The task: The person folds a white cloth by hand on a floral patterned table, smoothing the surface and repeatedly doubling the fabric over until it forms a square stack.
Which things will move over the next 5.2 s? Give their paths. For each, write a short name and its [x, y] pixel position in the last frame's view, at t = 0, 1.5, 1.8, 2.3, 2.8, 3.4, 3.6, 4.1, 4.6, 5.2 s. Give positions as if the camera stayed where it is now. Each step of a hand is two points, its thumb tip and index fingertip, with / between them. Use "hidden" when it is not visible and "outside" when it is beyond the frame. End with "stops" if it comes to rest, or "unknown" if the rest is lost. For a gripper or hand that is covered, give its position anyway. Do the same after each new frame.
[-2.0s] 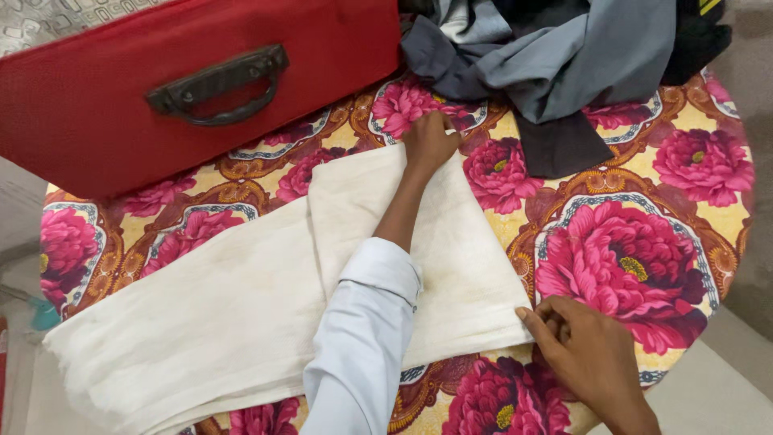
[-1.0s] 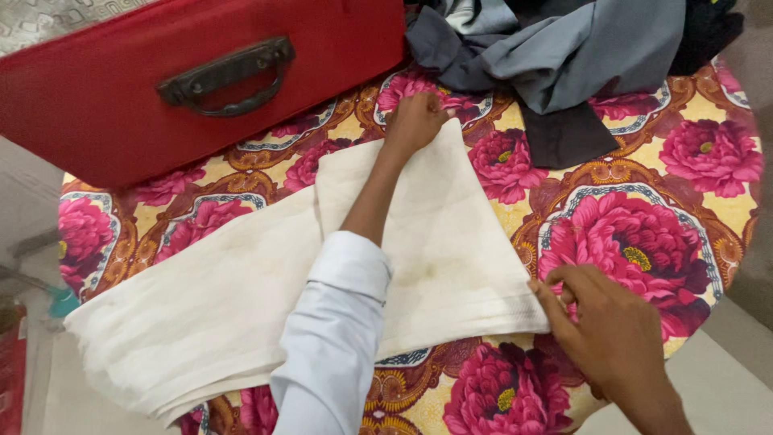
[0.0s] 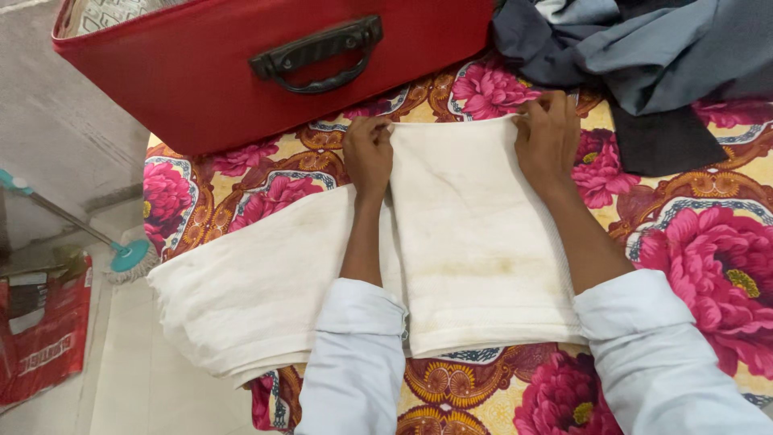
left hand: [389, 129]/[389, 124] [388, 130]/[387, 131] [392, 135]/[389, 134] [399, 136]/[387, 131] [399, 133]/[384, 128] [391, 142]/[386, 134] [392, 142]/[389, 128] [421, 149]/[426, 143] [424, 155]/[424, 143] [423, 155]/[423, 145]
right hand: [520, 121]/[525, 113] [529, 113]/[527, 112] [529, 116]/[527, 112] [403, 197]/[430, 196] [401, 244]/[416, 245] [414, 188]/[407, 186] [430, 173]/[417, 169] [457, 152]/[445, 144] [455, 152]/[457, 124] [530, 128]/[528, 117]

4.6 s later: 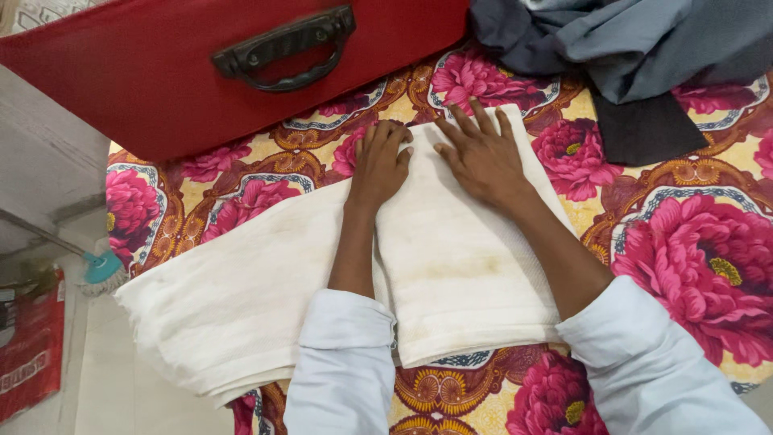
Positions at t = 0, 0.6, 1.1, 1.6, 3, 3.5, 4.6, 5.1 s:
white fringed cloth: [380, 260] [379, 261] [378, 260] [379, 258] [382, 252] [387, 253] [356, 259] [396, 259]
left hand: [408, 152]/[407, 139] [407, 153]/[406, 141] [405, 153]/[407, 142] [406, 151]/[407, 140] [376, 152]/[364, 143] [363, 129]/[359, 125] [522, 138]/[522, 136] [463, 60]/[473, 57]
right hand: [440, 148]/[440, 118] [516, 119]/[514, 108] [520, 111]/[518, 111] [512, 110]/[518, 102] [396, 160]/[388, 134] [485, 153]/[494, 125] [596, 315]/[618, 299] [626, 276]/[640, 267]

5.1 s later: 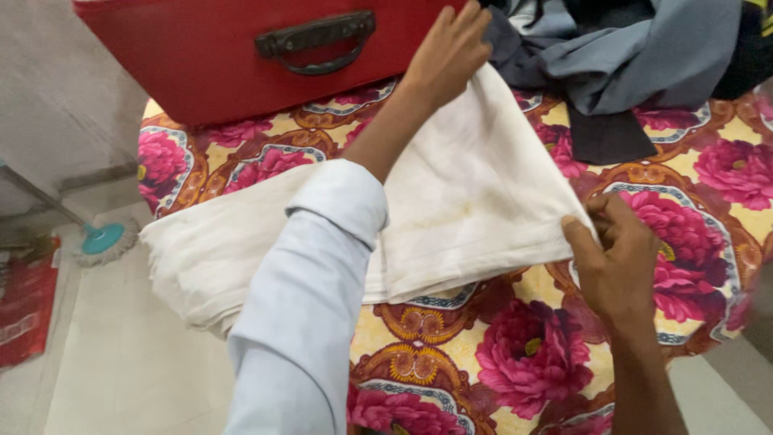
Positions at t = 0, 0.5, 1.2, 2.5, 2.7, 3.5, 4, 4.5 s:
white fringed cloth: [393, 211] [305, 193] [256, 223] [252, 226] [246, 208] [246, 222] [193, 149] [394, 186]
left hand: [462, 60]/[469, 58] [201, 33]/[204, 29] [159, 187]/[163, 173] [295, 278]/[299, 252] [237, 257]/[241, 233] [267, 274]/[273, 254] [60, 226]/[61, 153] [510, 192]/[505, 200]
right hand: [568, 218]/[578, 214] [274, 158]/[276, 133] [181, 338]/[157, 315] [272, 152]/[262, 134] [275, 146]/[268, 139] [266, 143]/[263, 134] [233, 63]/[229, 58] [398, 66]/[398, 62]

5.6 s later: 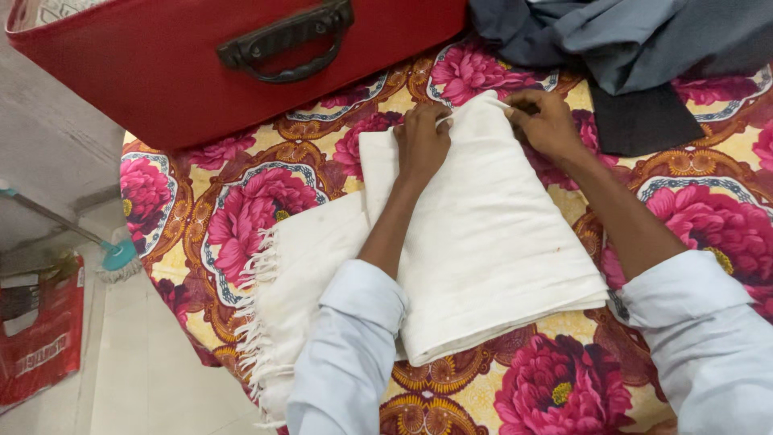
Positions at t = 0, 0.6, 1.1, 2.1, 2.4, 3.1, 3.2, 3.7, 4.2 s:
left hand: [446, 124]/[446, 114] [456, 123]/[459, 118] [476, 148]/[480, 129] [482, 108]/[481, 97] [483, 119]/[485, 98] [480, 121]/[489, 106] [481, 123]/[489, 107] [493, 118]/[498, 106] [495, 105]/[491, 105]
right hand: [506, 113]/[504, 105] [500, 117]/[505, 101] [502, 130]/[494, 113] [504, 119]/[512, 98] [515, 117]/[514, 97] [513, 104]/[517, 91] [511, 115]/[517, 110] [542, 217]/[546, 201] [558, 231]/[573, 238]

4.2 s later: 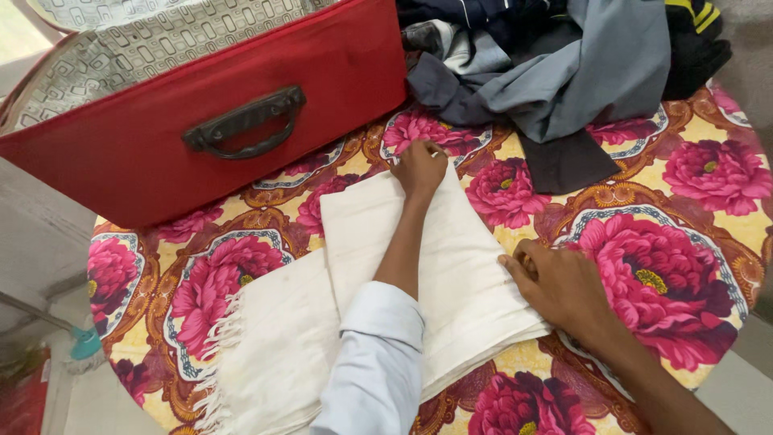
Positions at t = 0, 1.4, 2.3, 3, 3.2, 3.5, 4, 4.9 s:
white fringed cloth: [399, 296] [397, 292] [399, 298] [381, 301] [380, 304] [376, 305] [381, 305] [384, 303]
left hand: [443, 153]/[440, 153] [438, 139]/[431, 140] [451, 148]/[448, 145] [463, 169]/[455, 156] [455, 174]/[457, 162] [439, 172]/[448, 168] [461, 166]/[458, 161] [454, 149]/[451, 146]
right hand: [505, 260]/[521, 264] [536, 292]/[561, 310] [554, 328]/[549, 319] [536, 320]/[531, 310] [538, 320]/[533, 308] [547, 335]/[542, 322] [549, 340]/[543, 314] [558, 351]/[553, 330]

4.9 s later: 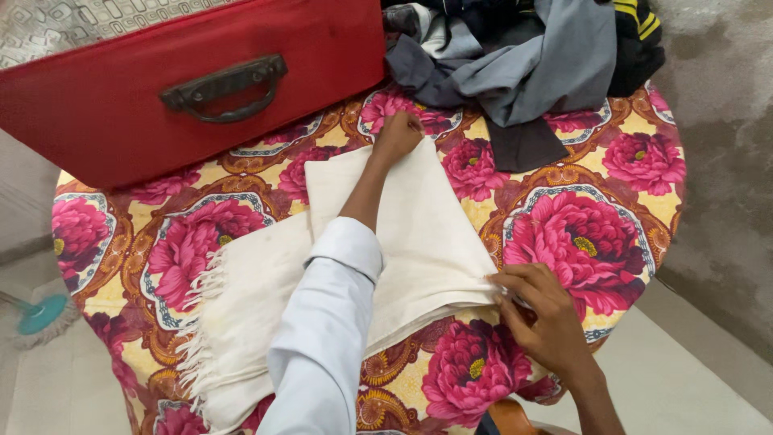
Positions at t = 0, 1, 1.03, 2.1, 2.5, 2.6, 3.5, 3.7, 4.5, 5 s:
white fringed cloth: [354, 268] [376, 265] [376, 267] [373, 257] [373, 256] [373, 255] [373, 258] [374, 258] [353, 262] [344, 258]
left hand: [422, 131]/[419, 128] [324, 164]/[326, 156] [324, 165]/[327, 157] [312, 157]/[306, 159] [306, 163]/[301, 163] [303, 165]/[301, 163] [301, 166]/[293, 162] [301, 164]/[294, 162] [385, 190]/[380, 185] [404, 257]/[399, 243]
right hand: [500, 300]/[497, 282] [413, 140]/[413, 132] [412, 140]/[413, 133] [408, 127]/[415, 124] [411, 127]/[413, 127] [412, 125]/[412, 125] [407, 136]/[413, 129] [411, 139]/[413, 135] [429, 197]/[428, 189] [460, 252]/[453, 243]

